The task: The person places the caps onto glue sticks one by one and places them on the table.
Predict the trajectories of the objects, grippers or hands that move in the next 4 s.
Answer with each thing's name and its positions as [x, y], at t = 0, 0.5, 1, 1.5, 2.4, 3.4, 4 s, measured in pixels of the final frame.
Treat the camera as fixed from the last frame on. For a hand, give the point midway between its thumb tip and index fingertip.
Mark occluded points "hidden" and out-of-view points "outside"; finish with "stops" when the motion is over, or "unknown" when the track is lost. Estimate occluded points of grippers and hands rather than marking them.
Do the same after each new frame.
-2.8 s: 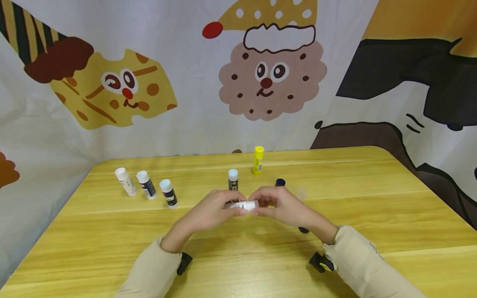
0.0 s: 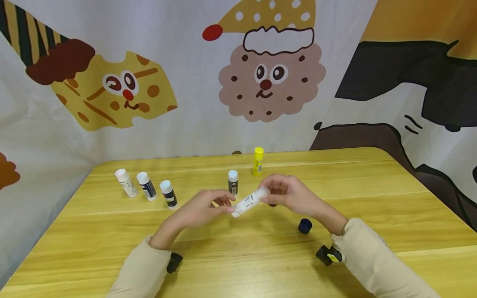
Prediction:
white glue stick with clear cap: [250, 202] [256, 195] [263, 187] [269, 181] [273, 171] [272, 166] [270, 164]
left hand: [236, 207] [230, 206] [224, 206] [218, 206] [212, 206] [203, 207] [194, 208]
right hand: [262, 196] [265, 188] [270, 180] [275, 171] [278, 161] [274, 156] [272, 154]

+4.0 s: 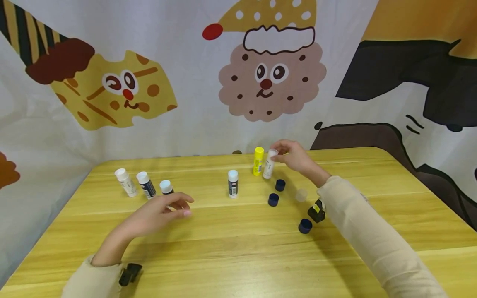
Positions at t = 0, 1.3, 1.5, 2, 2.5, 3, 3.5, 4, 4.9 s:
left hand: [193, 208] [159, 204] [153, 200] [152, 196] [155, 194] [161, 190] [167, 190] stops

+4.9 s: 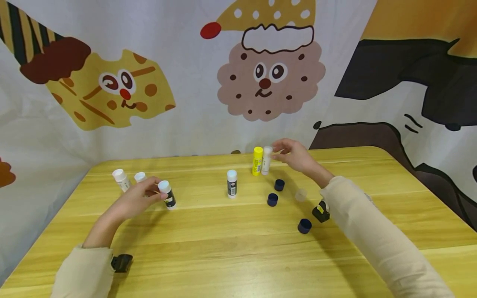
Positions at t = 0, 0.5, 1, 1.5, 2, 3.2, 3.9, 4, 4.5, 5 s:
right hand: [274, 151] [278, 158] [284, 163] [288, 173] [292, 180] [301, 207] [303, 216] [304, 218] [306, 225] [307, 227]

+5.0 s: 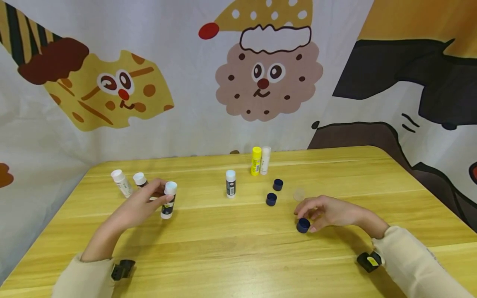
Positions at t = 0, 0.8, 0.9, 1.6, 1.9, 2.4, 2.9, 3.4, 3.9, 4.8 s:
navy-labelled glue stick: [168, 200] [168, 203] [168, 203] [170, 206] [172, 207] [178, 207] [186, 206] [195, 204] [204, 204] [220, 206]
large navy glue stick cap: [303, 225] [303, 224] [303, 224] [301, 220] [302, 218] [300, 212] [292, 206] [279, 201] [267, 200] [251, 205]
left hand: [172, 193] [175, 195] [175, 196] [178, 197] [181, 199] [187, 199] [196, 200] [206, 204] [215, 205] [232, 207]
right hand: [306, 226] [305, 225] [306, 225] [304, 221] [303, 219] [300, 214] [291, 208] [278, 204] [267, 203] [248, 207]

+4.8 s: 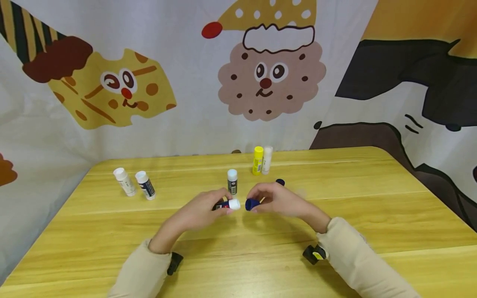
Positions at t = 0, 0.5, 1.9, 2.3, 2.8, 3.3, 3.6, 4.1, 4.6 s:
navy-labelled glue stick: [222, 205] [228, 205] [231, 207] stops
left hand: [234, 207] [239, 208] [240, 211] stops

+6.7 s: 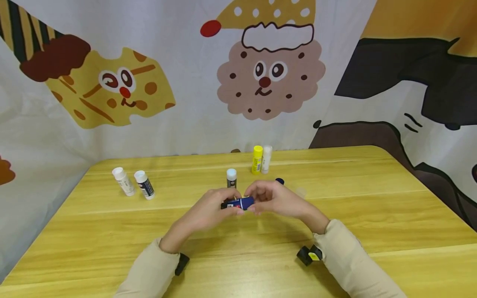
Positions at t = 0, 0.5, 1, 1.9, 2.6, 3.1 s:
navy-labelled glue stick: [233, 204] [234, 204] [234, 205] [237, 203] [240, 203] [247, 195]
large navy glue stick cap: [248, 203] [248, 202] [247, 202] [248, 198] [251, 193] [257, 185]
left hand: [244, 209] [243, 207] [242, 208] [242, 207] [238, 204] [235, 201]
right hand: [248, 205] [248, 205] [248, 206] [248, 201] [251, 195] [256, 186]

